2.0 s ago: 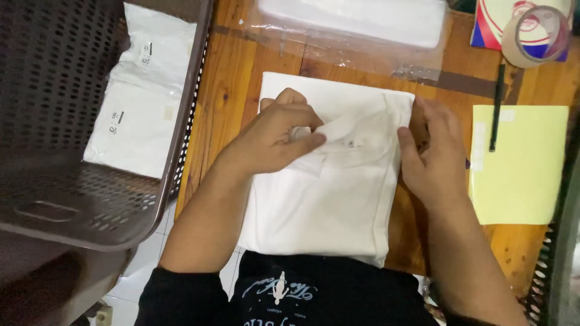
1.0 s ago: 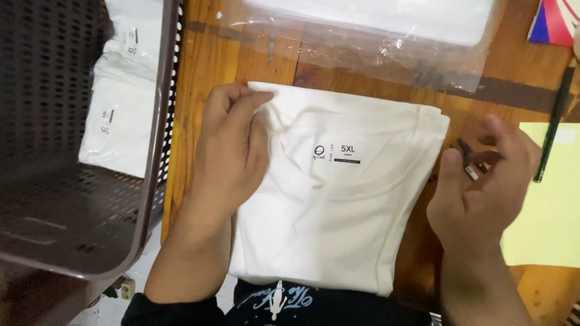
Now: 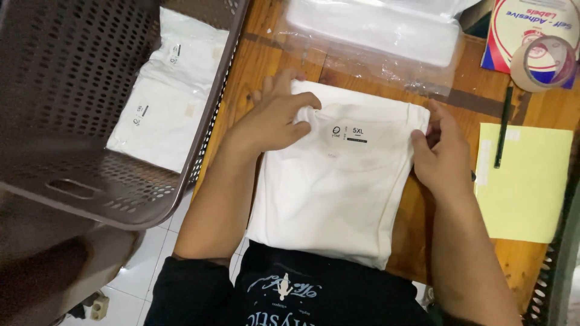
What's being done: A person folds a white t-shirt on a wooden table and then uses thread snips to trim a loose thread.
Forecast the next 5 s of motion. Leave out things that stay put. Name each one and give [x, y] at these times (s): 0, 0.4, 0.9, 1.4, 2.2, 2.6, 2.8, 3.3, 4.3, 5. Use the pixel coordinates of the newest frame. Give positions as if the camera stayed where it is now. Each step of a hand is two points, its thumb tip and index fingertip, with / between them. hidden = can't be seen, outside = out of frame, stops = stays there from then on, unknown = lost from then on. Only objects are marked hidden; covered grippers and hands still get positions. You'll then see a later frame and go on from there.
white t-shirt: [333, 177] [332, 177] [335, 176] [330, 175] [332, 171] [332, 170] [336, 171] [338, 166] [338, 170] [333, 176]
thread snips: [451, 156] [451, 156] [451, 156] [451, 156] [451, 156] [451, 156] [452, 155] [502, 157] [524, 136] [524, 136]
left hand: [302, 125]/[318, 115] [299, 104]/[312, 101] [312, 116]/[315, 105] [285, 106]/[289, 94] [282, 96]/[279, 77] [284, 161]/[260, 139] [289, 159]/[265, 132] [294, 152]/[275, 138] [288, 158]/[262, 130] [290, 147]/[289, 145]
right hand: [419, 133]/[431, 102] [428, 119]/[430, 119] [437, 115]/[443, 110] [421, 122]/[421, 109] [420, 122]/[431, 101] [397, 183]/[424, 161] [449, 170]/[465, 148] [509, 159]/[514, 155] [398, 305]/[395, 297] [380, 217]/[415, 183]

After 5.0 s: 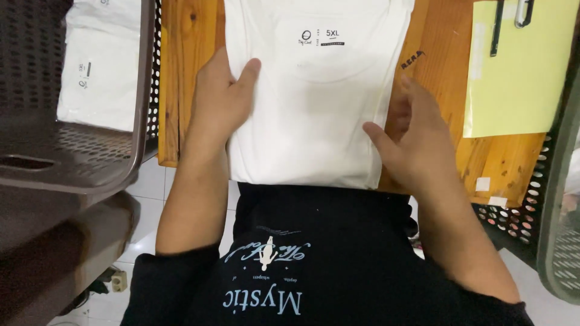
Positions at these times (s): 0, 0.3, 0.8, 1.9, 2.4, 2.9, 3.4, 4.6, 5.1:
white t-shirt: [310, 91] [311, 93] [377, 93] [302, 100] [321, 80] [357, 88] [371, 92] [403, 90] [394, 90]
left hand: [252, 60]/[252, 62] [267, 68]/[257, 57] [364, 180]/[376, 98] [257, 104]/[299, 71] [116, 113]/[130, 33] [187, 138]/[179, 111] [348, 142]/[350, 106] [329, 121]/[350, 87] [267, 108]/[297, 81]
right hand: [368, 126]/[404, 79] [351, 173]/[354, 131] [435, 102]/[363, 52] [274, 130]/[313, 88] [409, 94]/[450, 39] [496, 131]/[529, 107] outside [492, 123]/[519, 102] [408, 254]/[364, 227]

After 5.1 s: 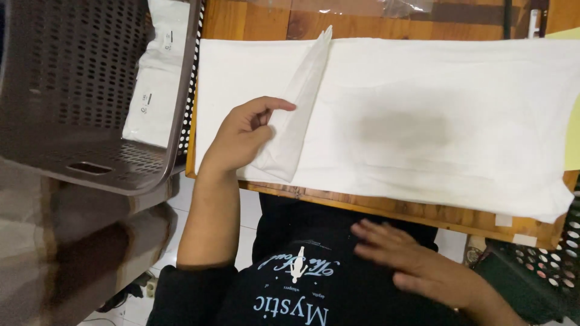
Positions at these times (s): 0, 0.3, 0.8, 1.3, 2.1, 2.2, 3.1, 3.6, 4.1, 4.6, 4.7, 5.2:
white t-shirt: [381, 118] [363, 121] [340, 126] [351, 117] [377, 131] [378, 132] [312, 54] [318, 58] [343, 95] [342, 129] stops
left hand: [267, 132]/[292, 109] [286, 131]/[290, 117] [306, 170]/[299, 121] [341, 104]/[345, 74] [465, 88]/[487, 72] [452, 87]/[482, 66] [274, 35]/outside [234, 87]/[231, 84] [271, 166]/[267, 164] [308, 324]/[350, 313] [303, 301]/[340, 289] [246, 218]/[249, 225]
right hand: [392, 277]/[354, 248] [420, 239]/[412, 239] [296, 100]/[332, 99] [484, 204]/[488, 202] [494, 185]/[514, 171] [489, 183]/[528, 164] [406, 4]/outside [356, 103]/[388, 53] [420, 117]/[440, 82] [346, 318]/[310, 267] [356, 309]/[321, 269] [435, 244]/[435, 242]

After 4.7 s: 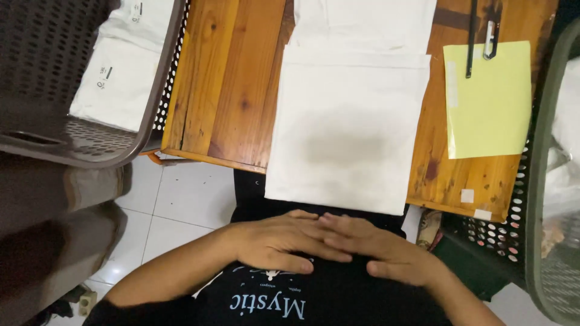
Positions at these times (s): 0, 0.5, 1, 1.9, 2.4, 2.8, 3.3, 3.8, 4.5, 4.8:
white t-shirt: [352, 98] [352, 98] [355, 80] [355, 118] [361, 117] [358, 130] [344, 143] [337, 140] [339, 135] [350, 136]
left hand: [313, 268]/[347, 256] [231, 200]/[233, 208] [299, 75]/[280, 50] [280, 153]/[294, 144] [333, 118]/[338, 74] [309, 133]/[323, 108] [300, 168]/[307, 166] [296, 176]/[294, 169] [299, 157]/[306, 159] [286, 157]/[302, 152]
right hand: [369, 270]/[325, 239] [418, 220]/[416, 220] [397, 83]/[441, 47] [387, 176]/[393, 157] [382, 174]/[379, 143] [380, 181]/[383, 140] [369, 183]/[375, 163] [379, 180]/[392, 158] [338, 175]/[340, 155] [329, 174]/[333, 155]

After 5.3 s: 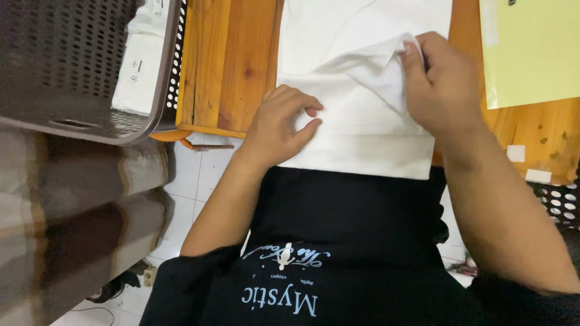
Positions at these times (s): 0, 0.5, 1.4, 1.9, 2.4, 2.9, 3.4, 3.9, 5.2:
white t-shirt: [361, 89] [365, 81] [352, 76] [347, 74] [350, 76] [356, 62] [357, 47] [355, 34] outside
left hand: [318, 119]/[319, 111] [302, 113]/[296, 87] [303, 105]/[318, 93] [296, 72]/[309, 65] [304, 25]/[318, 20] [309, 60]/[312, 39] [302, 51]/[304, 37] [313, 59]/[292, 37] outside
right hand: [409, 46]/[410, 67] [380, 132]/[387, 78] [407, 67]/[406, 60] [382, 99]/[379, 77] [377, 129]/[390, 55] [388, 82]/[384, 56] [389, 77]/[395, 62] [418, 48]/[418, 37] unknown

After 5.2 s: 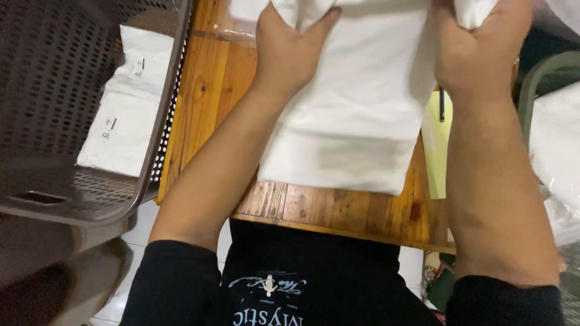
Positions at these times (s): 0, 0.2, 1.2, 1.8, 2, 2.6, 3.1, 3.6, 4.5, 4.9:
white t-shirt: [353, 86] [347, 83] [335, 152] [351, 159] [346, 160] [339, 169] [330, 171] [329, 163] [334, 167] [332, 167]
left hand: [337, 6]/outside [332, 41]/[305, 13] [311, 213]/[311, 189] [300, 159]/[303, 161] [263, 155]/[265, 157] [204, 153]/[214, 152] [244, 171]/[241, 161] [229, 179]/[231, 161] [278, 207]/[280, 205] [311, 201]/[317, 206]

